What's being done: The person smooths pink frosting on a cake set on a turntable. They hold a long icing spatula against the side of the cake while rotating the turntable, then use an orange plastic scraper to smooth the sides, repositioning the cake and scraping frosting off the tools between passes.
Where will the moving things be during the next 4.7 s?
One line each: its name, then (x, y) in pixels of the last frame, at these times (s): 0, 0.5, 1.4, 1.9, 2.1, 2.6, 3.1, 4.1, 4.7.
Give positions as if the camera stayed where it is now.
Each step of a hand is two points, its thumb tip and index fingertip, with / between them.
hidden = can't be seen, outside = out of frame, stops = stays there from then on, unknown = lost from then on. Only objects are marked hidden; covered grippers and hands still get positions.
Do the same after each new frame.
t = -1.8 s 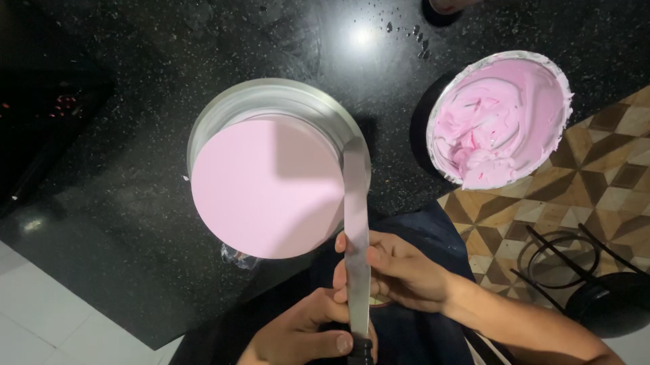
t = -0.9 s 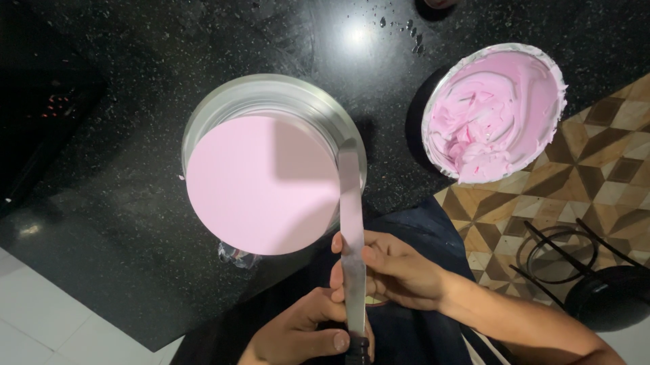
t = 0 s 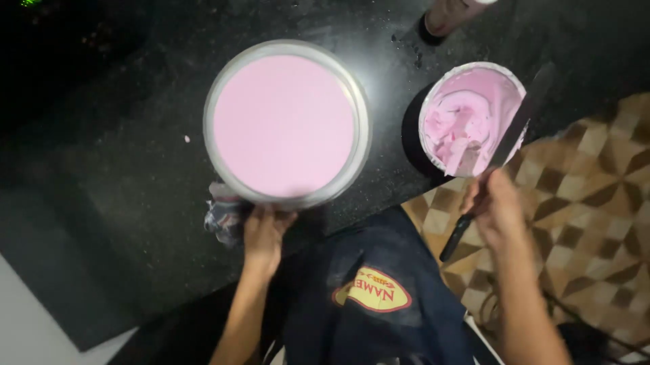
long icing spatula with black handle: (496, 167) (461, 218) (439, 214) (365, 231) (363, 218) (363, 214) (365, 213) (363, 215) (361, 218)
pink frosted cake: (283, 126) (288, 111) (288, 141) stops
left hand: (268, 204)/(277, 197) (212, 140)/(226, 132) (392, 289)/(380, 306) (354, 304)/(353, 319) (358, 279)/(352, 302) (364, 263)/(354, 290) (363, 262)/(356, 291) (365, 262)/(363, 288) (361, 266)/(357, 291)
right hand: (499, 171)/(482, 180) (466, 217)/(451, 231) (469, 189)/(438, 171) (380, 222)/(349, 225) (379, 212)/(345, 216) (379, 204)/(347, 208) (381, 201)/(349, 207) (375, 203)/(347, 210) (374, 203)/(347, 211)

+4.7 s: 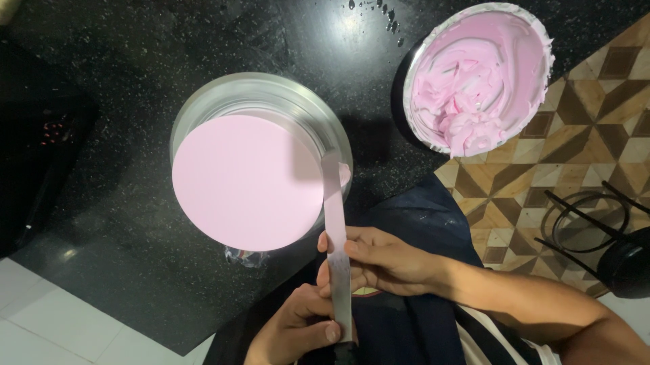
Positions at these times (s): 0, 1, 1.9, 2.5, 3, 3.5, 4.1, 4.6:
long icing spatula with black handle: (338, 259) (336, 262) (335, 265) (334, 265) (334, 267) (334, 268) (476, 121) (460, 185)
left hand: (337, 329)/(345, 341) (336, 332)/(345, 345) (337, 333)/(344, 348) (337, 333)/(344, 349) (337, 334)/(346, 349) (337, 335)/(343, 350) (110, 139)/(130, 128) (391, 230)/(395, 216)
right hand: (350, 238)/(325, 247) (348, 241)/(324, 250) (344, 243)/(322, 253) (344, 244)/(322, 255) (343, 245)/(323, 258) (341, 247)/(322, 259) (485, 114)/(462, 125) (463, 184)/(456, 181)

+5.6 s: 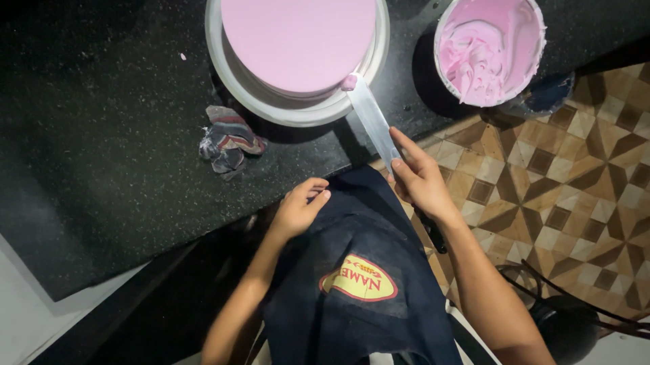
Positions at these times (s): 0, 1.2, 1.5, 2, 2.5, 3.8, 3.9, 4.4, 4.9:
long icing spatula with black handle: (394, 162) (444, 181) (257, 150) (316, 197) (452, 156) (379, 58) stops
pink frosted cake: (299, 35) (299, 35) (299, 35) (299, 35) (279, 0) outside stops
round metal cake turntable: (297, 51) (297, 51) (297, 51) (297, 51) (282, 21) outside stops
striped wiping cloth: (231, 142) (227, 129) (221, 163) (177, 133) (214, 129) stops
left hand: (327, 193)/(325, 183) (246, 140)/(228, 117) (203, 152)/(214, 146) (181, 126)/(174, 121) outside (379, 77)/(376, 109) (380, 73)/(377, 104) (377, 72)/(375, 112) (382, 68)/(379, 101)
right hand: (393, 164)/(392, 130) (436, 209)/(449, 180) (283, 181)/(261, 139) (329, 210)/(316, 182) (459, 173)/(431, 166) (399, 51)/(356, 69) (396, 54)/(355, 70) (390, 54)/(354, 64) (391, 55)/(354, 68)

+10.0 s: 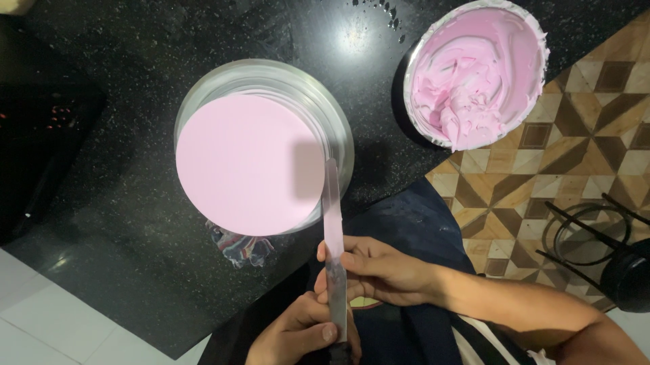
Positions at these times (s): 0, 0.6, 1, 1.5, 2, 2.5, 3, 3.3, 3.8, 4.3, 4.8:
long icing spatula with black handle: (335, 260) (339, 256) (484, 149) (465, 214) (401, 227) (395, 237) (498, 144) (497, 177) (504, 162) (293, 219) (246, 256)
pink frosted cake: (250, 164) (250, 164) (250, 164) (250, 164) (250, 164) (250, 164) (224, 177) (210, 157) (180, 176) stops
round metal cake turntable: (264, 147) (264, 147) (264, 147) (264, 147) (264, 147) (264, 147) (240, 154) (230, 133) (210, 147) stops
striped wiping cloth: (242, 246) (242, 246) (242, 246) (242, 246) (242, 246) (242, 246) (242, 246) (242, 246) (242, 246) (225, 220) (237, 245)
left hand: (333, 328)/(352, 351) (325, 330)/(333, 323) (124, 140)/(133, 126) (389, 239)/(394, 222) (350, 227)/(350, 215) (347, 211)/(346, 196) (268, 182)/(264, 171) (274, 174)/(271, 164) (479, 82)/(467, 28) (233, 201)/(212, 196) (220, 234)/(212, 246)
right hand: (347, 251)/(323, 256) (349, 250)/(325, 253) (493, 140)/(477, 146) (476, 202)/(471, 187) (412, 203)/(402, 165) (405, 214)/(394, 177) (494, 150)/(505, 125) (498, 187)/(506, 165) (508, 172)/(530, 138) (350, 198)/(336, 180) (276, 261)/(248, 254)

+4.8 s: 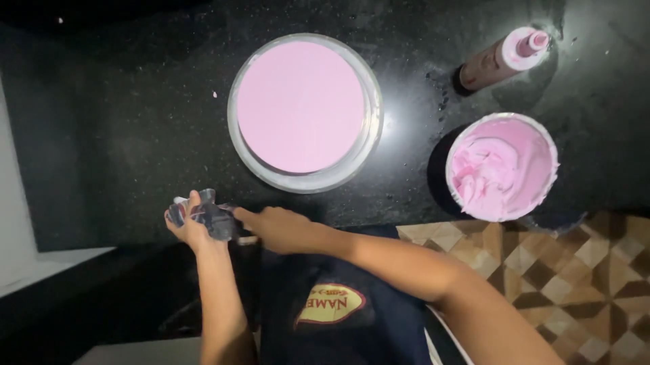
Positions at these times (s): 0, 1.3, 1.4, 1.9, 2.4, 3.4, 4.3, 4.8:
long icing spatula with black handle: (239, 214) (410, 273) (415, 274) (445, 204) (427, 139) stops
pink frosted cake: (301, 106) (315, 134) (315, 135) (340, 106) (317, 93) stops
round metal cake turntable: (305, 114) (317, 139) (315, 140) (337, 113) (316, 103) stops
striped wiping cloth: (201, 215) (218, 178) (218, 178) (218, 178) (218, 178) (226, 152) (174, 202) (195, 166)
orange plastic scraper: hidden hidden hidden hidden outside outside (178, 184) (280, 200)
left hand: (195, 195)/(171, 203) (294, 168)/(278, 156) (292, 169)/(276, 155) (291, 180)/(287, 162) (263, 219)/(252, 210) (235, 152)/(203, 130) (158, 205)/(148, 191) (222, 159)/(192, 147)
right hand: (258, 237)/(235, 216) (407, 287)/(407, 262) (409, 286)/(410, 261) (435, 202)/(447, 182) outside outside (182, 181)/(186, 175) (315, 191)/(298, 167)

